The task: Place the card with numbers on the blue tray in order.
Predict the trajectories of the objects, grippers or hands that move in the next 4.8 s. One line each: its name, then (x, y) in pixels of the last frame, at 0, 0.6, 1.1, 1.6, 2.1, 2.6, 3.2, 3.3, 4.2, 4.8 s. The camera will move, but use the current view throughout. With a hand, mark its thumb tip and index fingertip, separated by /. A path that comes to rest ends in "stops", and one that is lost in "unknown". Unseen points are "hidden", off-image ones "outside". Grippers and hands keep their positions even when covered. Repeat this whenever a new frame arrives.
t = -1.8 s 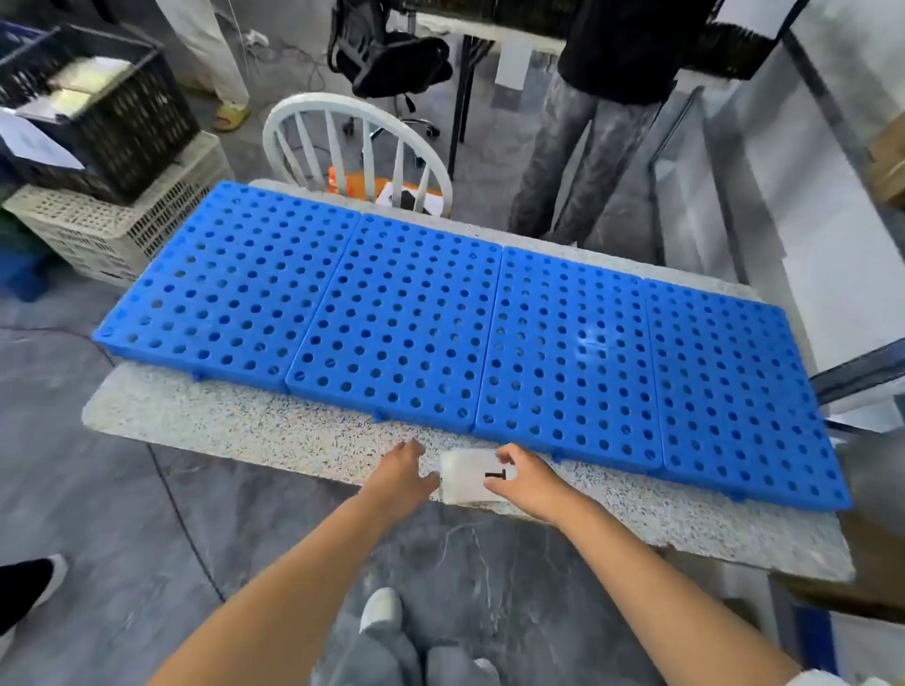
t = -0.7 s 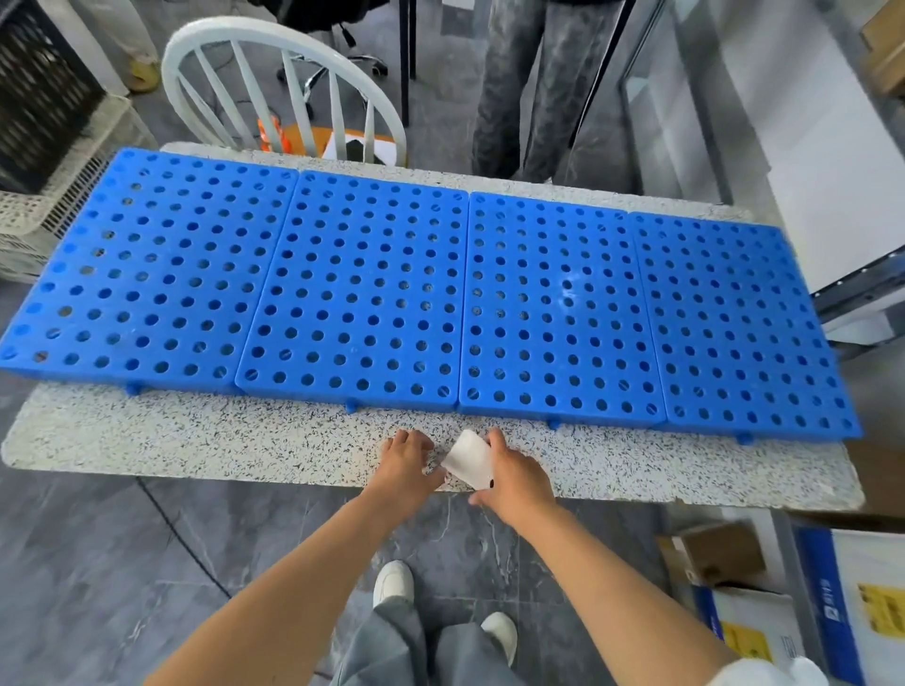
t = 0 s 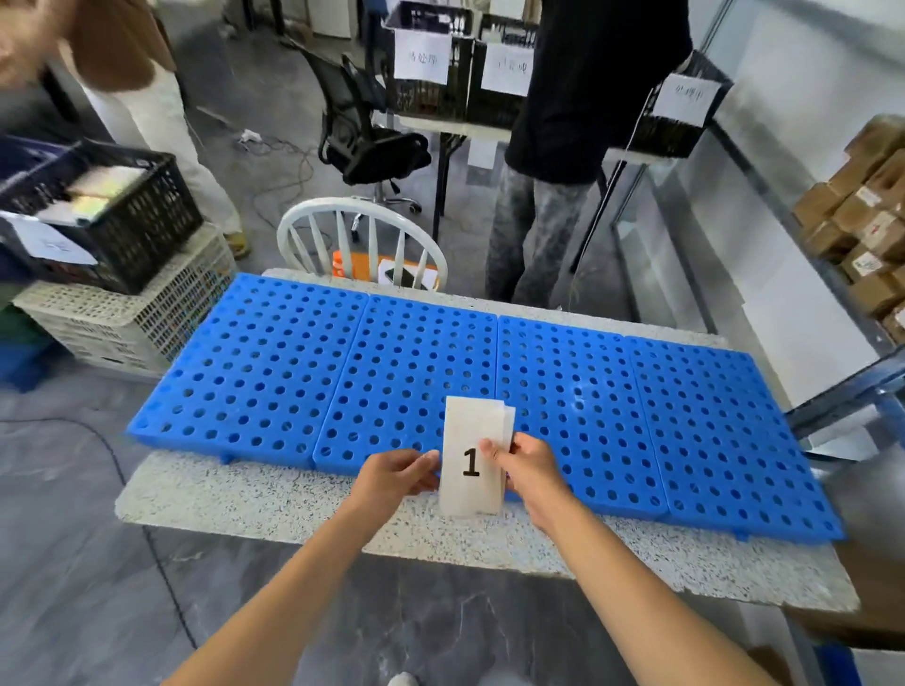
white card numbered 1: (472, 457) (426, 374) (351, 358) (272, 357) (243, 407) stops
white card numbered 2: hidden hidden hidden (320, 340) (312, 369) (312, 378) (346, 352) (360, 354) (420, 417) (412, 439)
white card numbered 3: hidden hidden hidden hidden hidden hidden hidden hidden (503, 368) (520, 383)
left hand: (436, 454)/(441, 471) (413, 363)/(397, 379) (329, 338)/(319, 365) (247, 336)/(241, 350) (226, 389)/(205, 398) (219, 352)/(217, 372) (329, 337)/(310, 348) (343, 341)/(320, 351) (415, 407)/(397, 421) (398, 398)/(386, 404)
right hand: (482, 442)/(484, 442) (431, 348)/(434, 345) (374, 329)/(365, 334) (318, 329)/(313, 330) (312, 356)/(310, 355) (310, 365)/(306, 365) (349, 341)/(354, 338) (363, 340)/(369, 340) (518, 377)/(517, 375) (529, 391)/(527, 389)

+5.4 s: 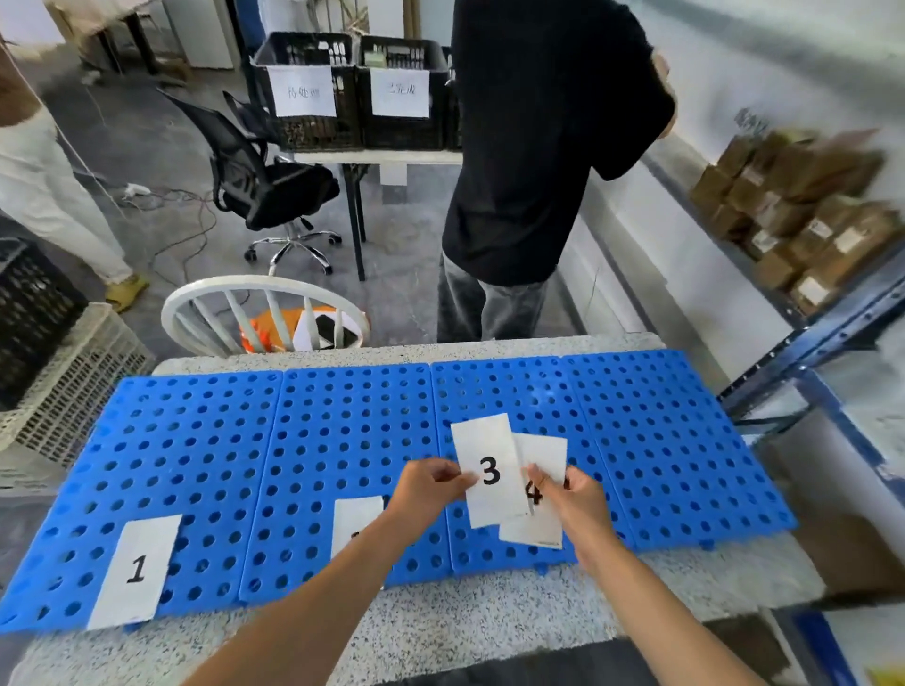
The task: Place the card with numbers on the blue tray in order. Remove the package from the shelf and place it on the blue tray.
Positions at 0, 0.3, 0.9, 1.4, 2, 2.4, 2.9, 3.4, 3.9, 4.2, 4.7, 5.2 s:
white card numbered 3: (489, 470) (538, 488) (539, 519) stops
white card numbered 4: (536, 491) (627, 504) (688, 505) (693, 477) (680, 498) stops
left hand: (474, 476)/(462, 491) (523, 494)/(519, 505) (535, 523)/(528, 533) (623, 458)/(600, 440) (679, 428)/(649, 389) (772, 354)/(760, 306) outside outside outside outside outside outside
right hand: (529, 466)/(531, 471) (642, 480)/(634, 500) (705, 484)/(697, 501) (705, 467)/(702, 465) (705, 471)/(715, 469) (842, 377)/(862, 353) outside outside outside outside outside outside

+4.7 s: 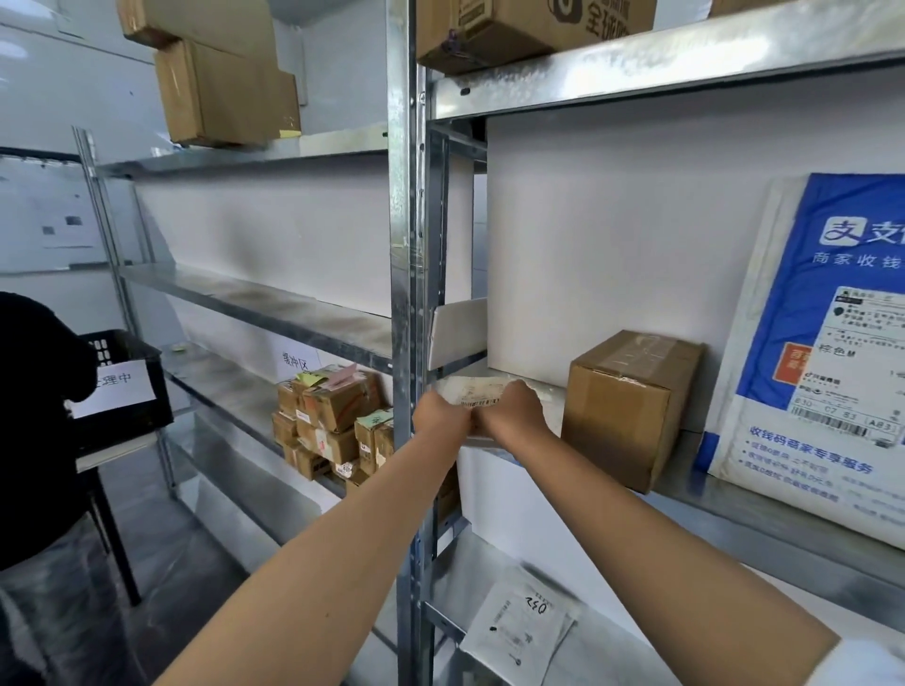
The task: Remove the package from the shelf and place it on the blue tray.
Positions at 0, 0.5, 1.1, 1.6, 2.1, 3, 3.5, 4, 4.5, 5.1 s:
flat white package with yellowish label: (484, 396) (377, 576) outside hidden hidden hidden hidden hidden hidden hidden
left hand: (455, 412)/(442, 405) (317, 584)/(327, 571) outside unknown
right hand: (468, 414)/(492, 400) (417, 572)/(412, 556) outside unknown

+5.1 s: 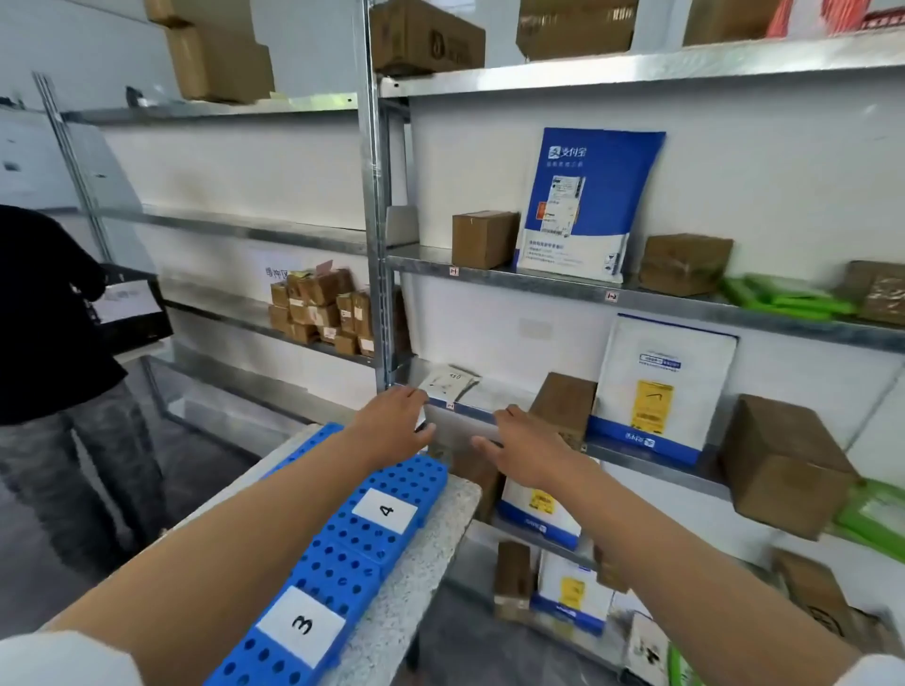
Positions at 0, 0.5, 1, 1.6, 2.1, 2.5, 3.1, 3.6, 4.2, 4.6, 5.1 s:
flat white package marked 032: (447, 383) (447, 383) (447, 383) (449, 377) (454, 392) (444, 378) (398, 412) (379, 486) (263, 576) outside outside
left hand: (436, 419)/(426, 393) (434, 383)/(428, 368) (427, 379)/(421, 368) (437, 363)/(431, 361) (436, 378)/(430, 380) (428, 368)/(426, 376) (368, 413)/(371, 430) (338, 495)/(345, 493) (207, 606)/(221, 601) outside outside
right hand: (472, 435)/(490, 425) (456, 390)/(470, 375) (451, 386)/(460, 377) (458, 376)/(465, 378) (460, 386)/(473, 385) (455, 377)/(458, 374) (414, 410)/(416, 406) (401, 478)/(402, 478) (295, 554)/(291, 557) outside outside

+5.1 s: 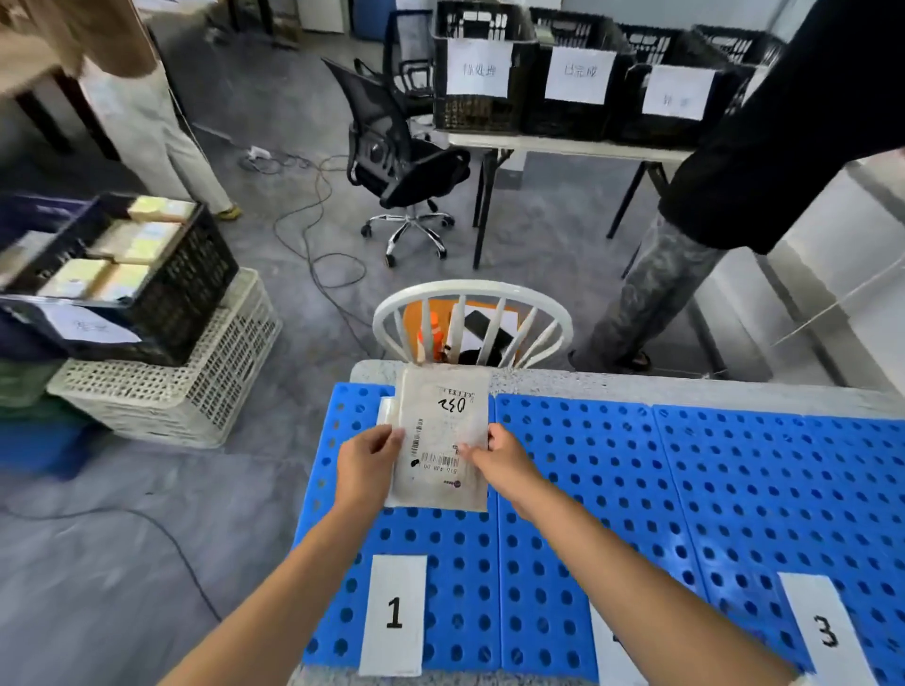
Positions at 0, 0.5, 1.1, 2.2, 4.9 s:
flat white package marked 032: (440, 437) (413, 432) (425, 470) stops
left hand: (399, 428)/(410, 441) (384, 426)/(386, 442) (491, 377)/(483, 360) outside outside
right hand: (458, 443)/(466, 435) (435, 439)/(453, 416) (554, 411)/(564, 388) outside outside

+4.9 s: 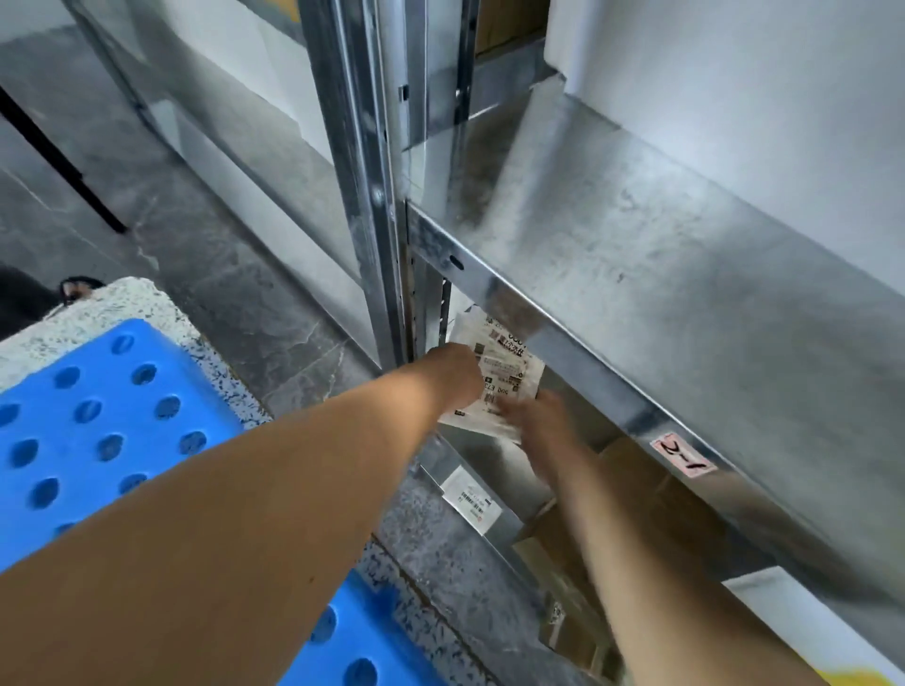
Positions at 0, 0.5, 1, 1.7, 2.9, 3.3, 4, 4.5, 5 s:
flat white package marked 06014: (491, 371) (354, 573) hidden hidden hidden hidden hidden hidden hidden
left hand: (454, 378)/(450, 395) (260, 464)/(260, 494) unknown
right hand: (490, 405)/(491, 407) (457, 491)/(463, 498) unknown

